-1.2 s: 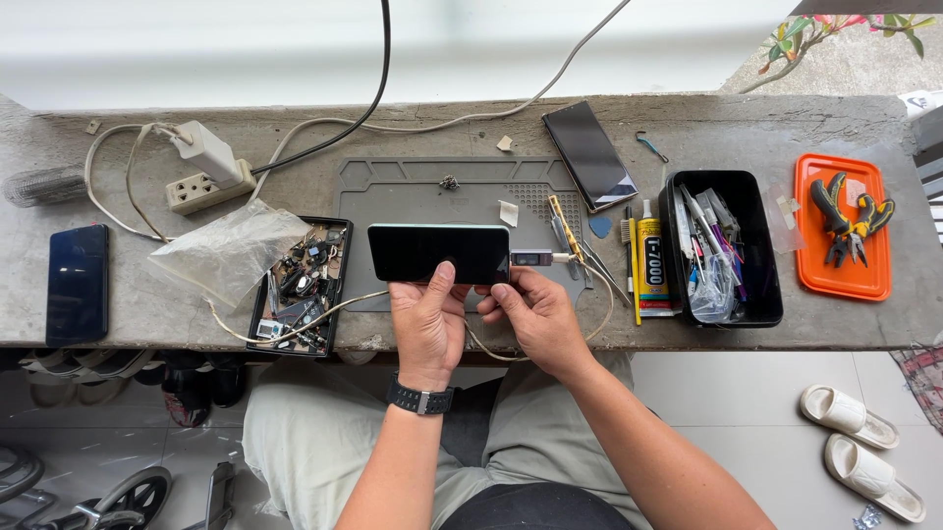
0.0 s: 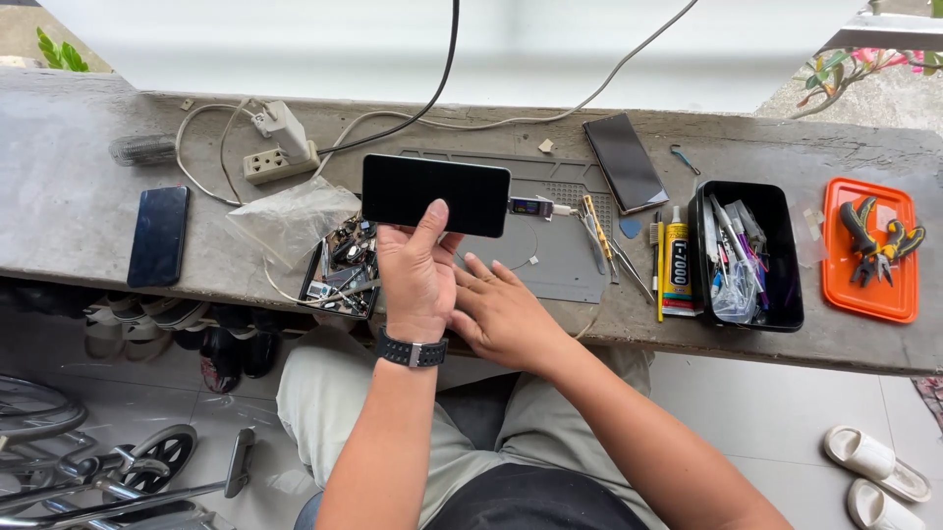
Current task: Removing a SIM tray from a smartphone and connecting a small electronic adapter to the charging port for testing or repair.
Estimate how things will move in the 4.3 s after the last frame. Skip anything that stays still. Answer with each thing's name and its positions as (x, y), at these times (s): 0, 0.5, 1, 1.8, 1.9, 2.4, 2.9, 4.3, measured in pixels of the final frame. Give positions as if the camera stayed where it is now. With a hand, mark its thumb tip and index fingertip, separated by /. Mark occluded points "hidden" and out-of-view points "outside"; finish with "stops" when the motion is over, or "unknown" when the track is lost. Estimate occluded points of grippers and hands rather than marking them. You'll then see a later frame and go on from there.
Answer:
smartphone with light green frame: (436, 194) (413, 188) (423, 193) (472, 203) (469, 203) (493, 210) (526, 208) (416, 170)
small USB tester adapter: (530, 208) (511, 199) (519, 202) (566, 215) (561, 216) (582, 247) (590, 269) (617, 275)
white charging cable: (588, 325) (583, 318) (502, 344) (527, 345) (521, 339) (535, 360) (554, 376) (524, 367)
left hand: (442, 205)/(414, 198) (421, 198)/(390, 190) (430, 203)/(403, 194) (482, 211)/(457, 203) (478, 215)/(455, 205) (496, 218)/(473, 194) (537, 192)/(515, 190) (443, 162)/(413, 131)
right hand: (449, 315)/(448, 269) (439, 267)/(433, 231) (505, 273)/(485, 262) (549, 249)/(537, 243) (531, 278)/(524, 278) (584, 257)/(575, 237) (594, 266)/(570, 277) (623, 279)/(623, 322)

